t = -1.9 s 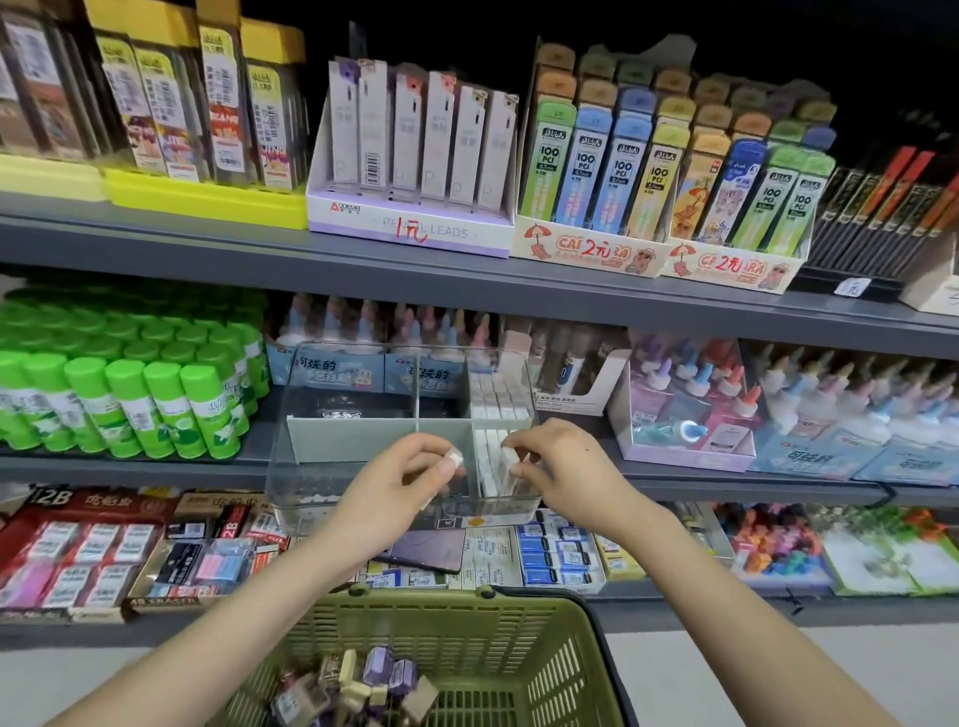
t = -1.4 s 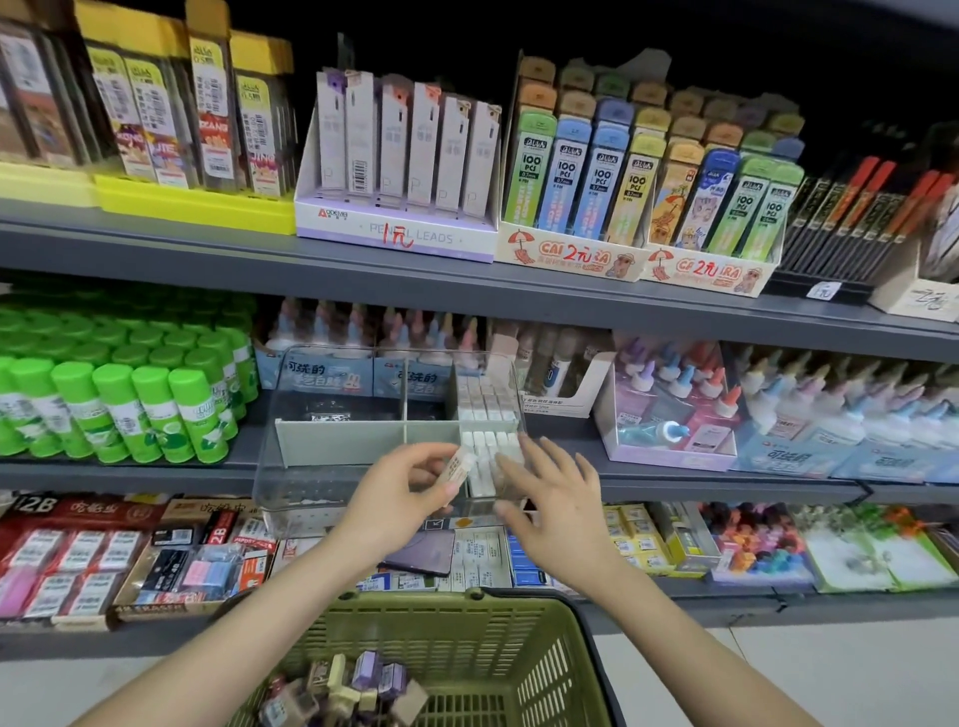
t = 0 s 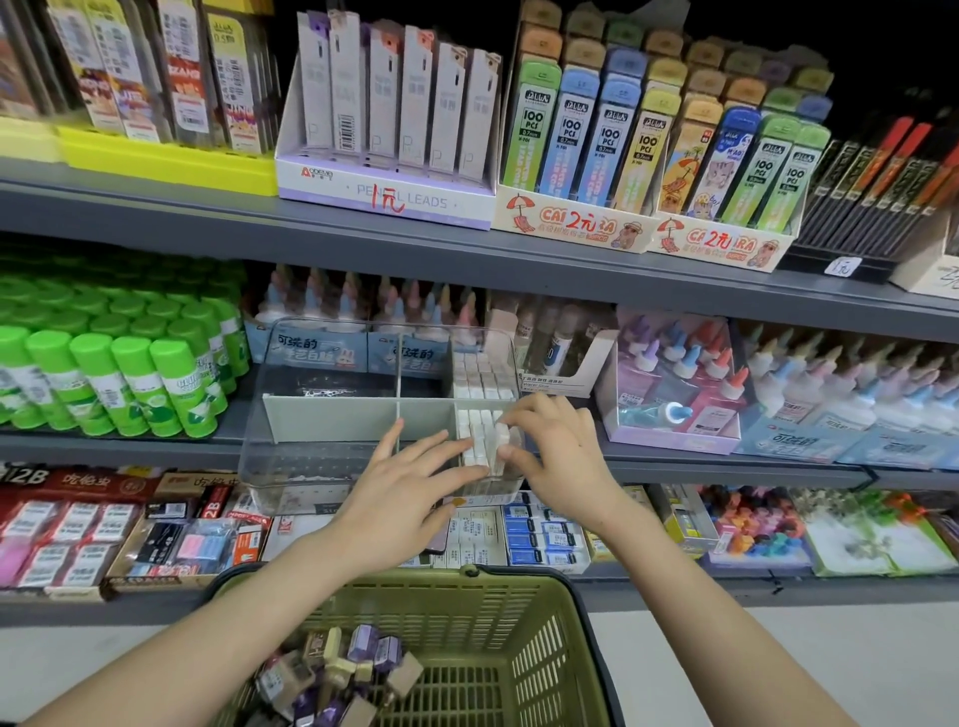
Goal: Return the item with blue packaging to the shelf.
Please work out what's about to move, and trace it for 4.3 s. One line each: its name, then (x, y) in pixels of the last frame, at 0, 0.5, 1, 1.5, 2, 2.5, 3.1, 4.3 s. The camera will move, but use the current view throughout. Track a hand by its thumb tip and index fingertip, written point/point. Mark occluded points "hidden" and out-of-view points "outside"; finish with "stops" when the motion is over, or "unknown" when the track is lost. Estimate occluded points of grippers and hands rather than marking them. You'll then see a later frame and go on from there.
bunch of yellow-and-white erasers: hidden hidden outside outside outside outside outside (323, 615)
left hand: (452, 505)/(481, 472) (433, 512)/(479, 469) (317, 675)/(333, 649) outside outside outside outside (391, 575)/(381, 537)
right hand: (498, 436)/(496, 412) (505, 479)/(502, 467) (417, 711)/(420, 687) outside outside outside outside (391, 588)/(383, 525)

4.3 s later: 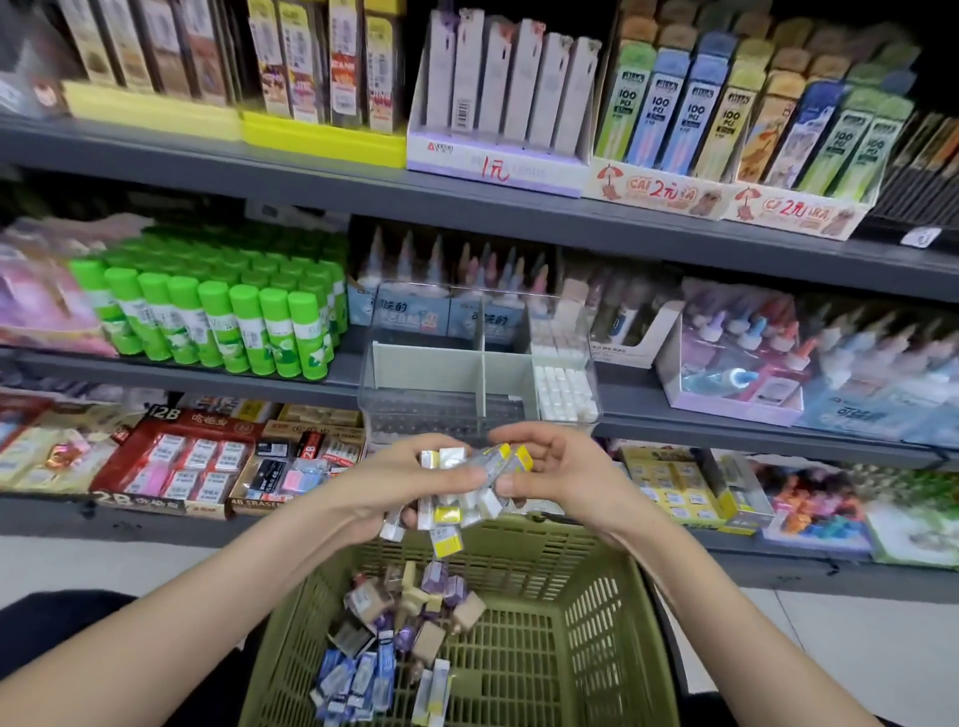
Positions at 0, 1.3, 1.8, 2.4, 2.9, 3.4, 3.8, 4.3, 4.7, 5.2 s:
bunch of yellow-and-white erasers: (454, 492) (430, 369) (426, 369) (434, 370) (441, 378) (435, 376) stops
yellow-and-white eraser: hidden (524, 366) (500, 382) (490, 371) stops
yellow-and-white eraser: hidden hidden hidden hidden (475, 366) (519, 373) (510, 394) (511, 402) (508, 380) (501, 383)
left hand: (498, 476)/(482, 454) (449, 352)/(447, 355) (448, 351)/(445, 354) (458, 356)/(456, 358) (471, 359)/(477, 367) (457, 364)/(447, 368) stops
right hand: (493, 492)/(486, 442) (529, 354)/(516, 331) (493, 381)/(487, 356) (485, 376)/(497, 367) (472, 372)/(470, 346) (518, 373)/(524, 367) (504, 376)/(495, 356) (495, 395)/(496, 381) (499, 372)/(518, 370) (509, 399)/(502, 365)

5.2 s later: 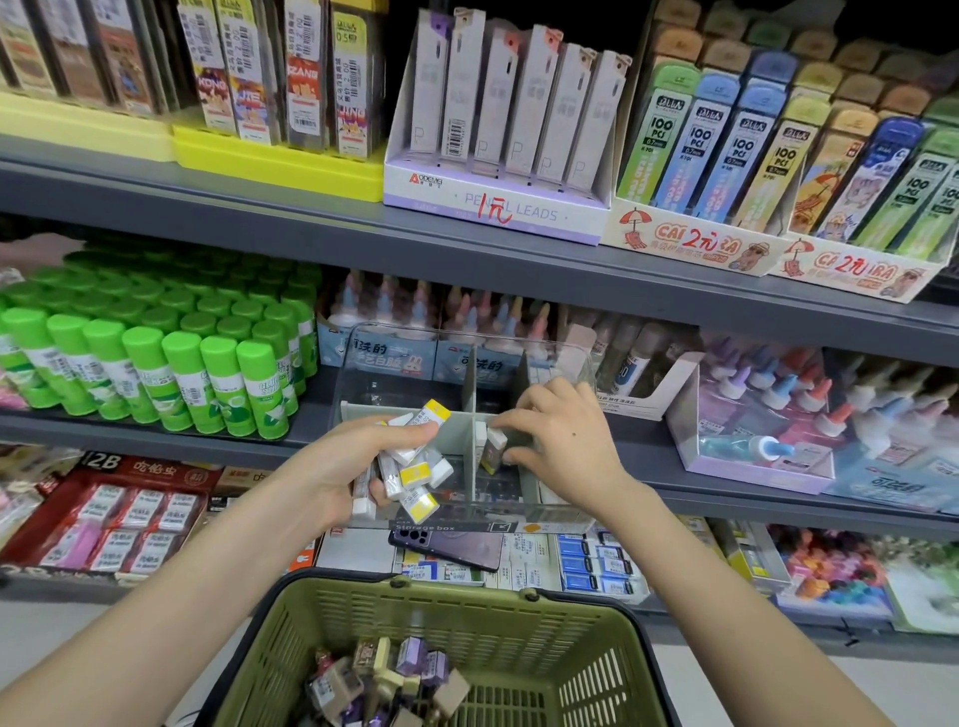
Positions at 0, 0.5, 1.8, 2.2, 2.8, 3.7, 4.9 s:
bunch of yellow-and-white erasers: (411, 465) (412, 468) (421, 465) (421, 463) (419, 464) (423, 467) (449, 463)
yellow-and-white eraser: hidden hidden (530, 415) (510, 444) (504, 443) (507, 445) hidden
left hand: (438, 433)/(428, 440) (441, 436)/(435, 439) (454, 449)/(450, 426) (454, 450)/(448, 428) (452, 448)/(447, 426) (455, 448)/(449, 424) (477, 438)/(473, 427)
right hand: (504, 468)/(496, 428) (488, 450)/(508, 439) (513, 430)/(527, 401) (504, 459)/(510, 429) (510, 458)/(523, 437) (503, 448)/(498, 419) (479, 471)/(466, 415)

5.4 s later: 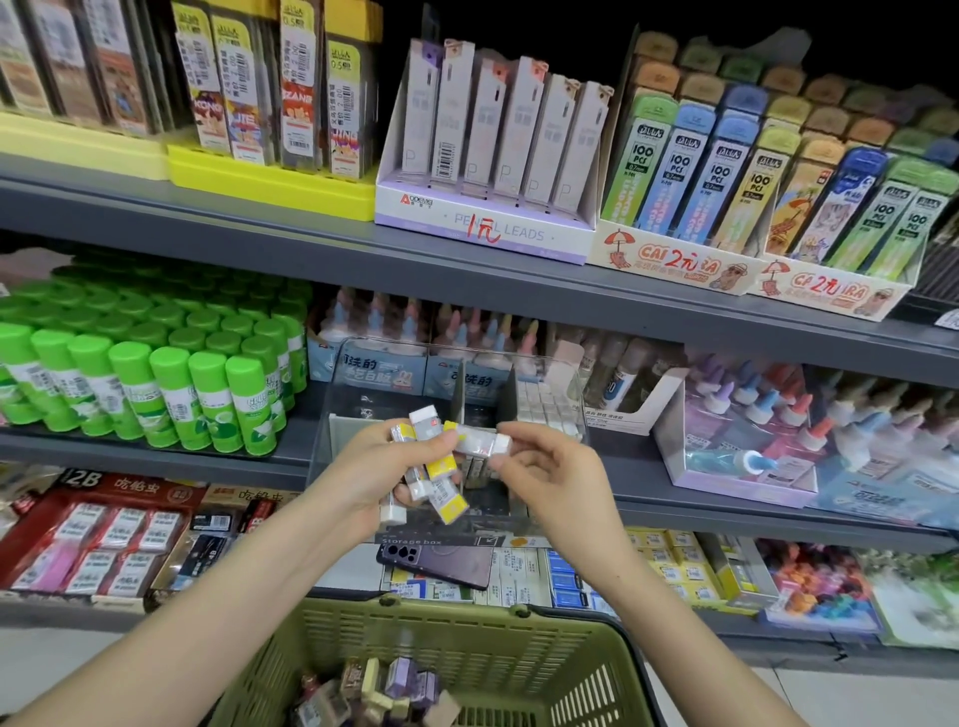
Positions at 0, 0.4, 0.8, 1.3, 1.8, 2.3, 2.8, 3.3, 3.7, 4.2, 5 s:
bunch of yellow-and-white erasers: (426, 469) (425, 472) (420, 470) (420, 477) (425, 509) (429, 487) (435, 480) (428, 487) (432, 487) (434, 473) (426, 499)
yellow-and-white eraser: (479, 442) (538, 455) (512, 444) (501, 453) hidden hidden hidden hidden hidden hidden hidden
yellow-and-white eraser: hidden hidden (431, 444) (446, 456) (475, 486) (536, 447) (532, 428) (516, 431) (513, 439) (510, 449) hidden
left hand: (458, 435)/(454, 435) (447, 435)/(449, 444) (440, 441)/(440, 444) (461, 453)/(440, 446) (492, 481)/(482, 476) (486, 460)/(489, 444) (490, 468)/(512, 435) (480, 472)/(509, 435) (483, 471)/(511, 432) (478, 445)/(482, 423) (479, 460)/(479, 468)
right hand: (490, 455)/(495, 422) (517, 457)/(526, 436) (500, 443)/(503, 410) (504, 484)/(517, 458) (488, 474)/(467, 437) (540, 449)/(556, 433) (531, 428)/(538, 411) (510, 434)/(512, 418) (503, 441)/(517, 440) (501, 468)/(507, 453) (480, 483)/(485, 478)

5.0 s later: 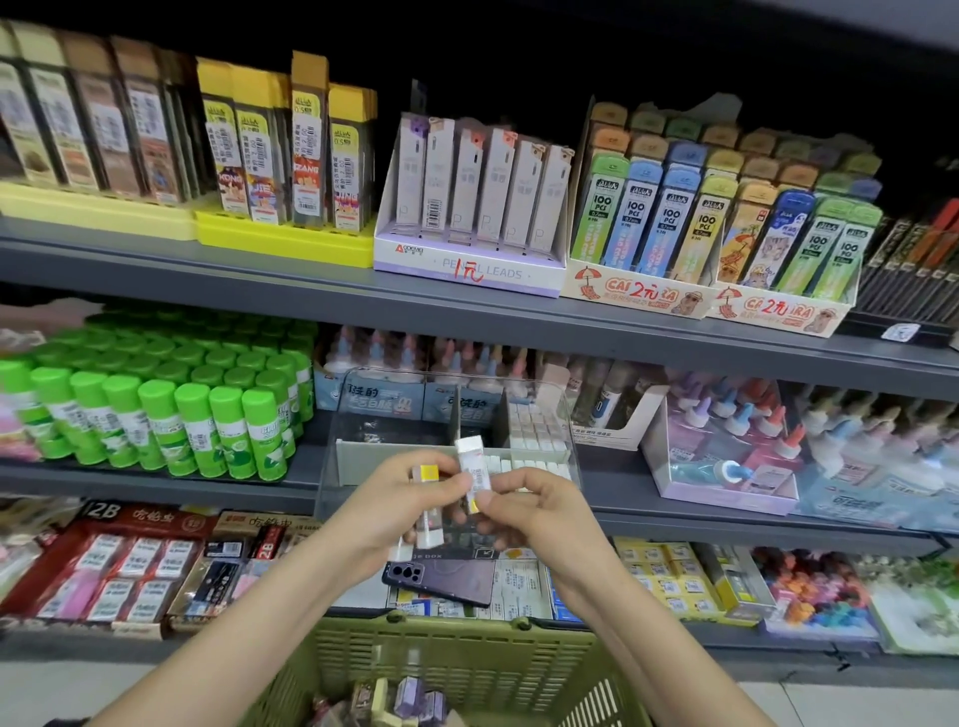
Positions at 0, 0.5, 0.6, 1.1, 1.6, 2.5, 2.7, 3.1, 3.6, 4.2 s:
bunch of yellow-and-white erasers: (424, 513) (413, 532) (391, 507) (388, 491) (385, 490) hidden hidden hidden hidden hidden
yellow-and-white eraser: (474, 474) (485, 511) (504, 474) (471, 487) stops
yellow-and-white eraser: hidden hidden hidden (403, 478) (412, 476) (508, 471) (500, 473) (484, 494) stops
yellow-and-white eraser: hidden hidden hidden hidden hidden (402, 523) (401, 498) (409, 492) (416, 481) (429, 465)
left hand: (471, 475)/(471, 483) (476, 506)/(463, 514) (450, 480)/(430, 490) (419, 479)/(421, 479) (431, 477)/(431, 459) (446, 502)/(458, 470) (412, 503)/(433, 463) (435, 481)/(431, 470) (419, 473)/(413, 463) (426, 466)/(416, 457)
right hand: (473, 496)/(478, 492) (499, 514)/(486, 483) (513, 484)/(511, 458) (466, 498)/(466, 470) (470, 495)/(472, 484) (491, 494)/(496, 461) (485, 496)/(493, 456) (485, 525)/(483, 485) (469, 511)/(483, 474) (489, 514)/(492, 496)

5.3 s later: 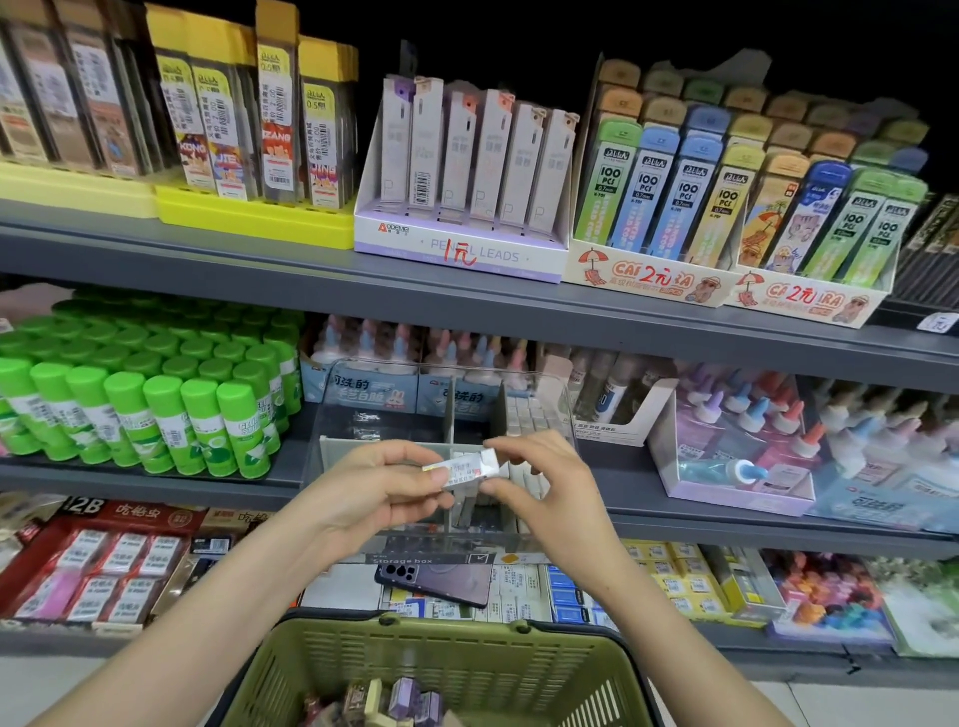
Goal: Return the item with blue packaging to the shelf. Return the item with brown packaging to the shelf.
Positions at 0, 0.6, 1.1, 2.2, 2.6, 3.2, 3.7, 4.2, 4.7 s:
yellow-and-white eraser: (463, 469) (484, 490) (483, 491) hidden hidden hidden hidden hidden hidden
left hand: (448, 481)/(449, 467) (457, 500)/(464, 486) (432, 518)/(441, 494) outside outside outside outside outside outside/(409, 707)
right hand: (475, 480)/(476, 442) (482, 522)/(483, 486) (497, 508)/(518, 491) outside outside outside outside outside outside

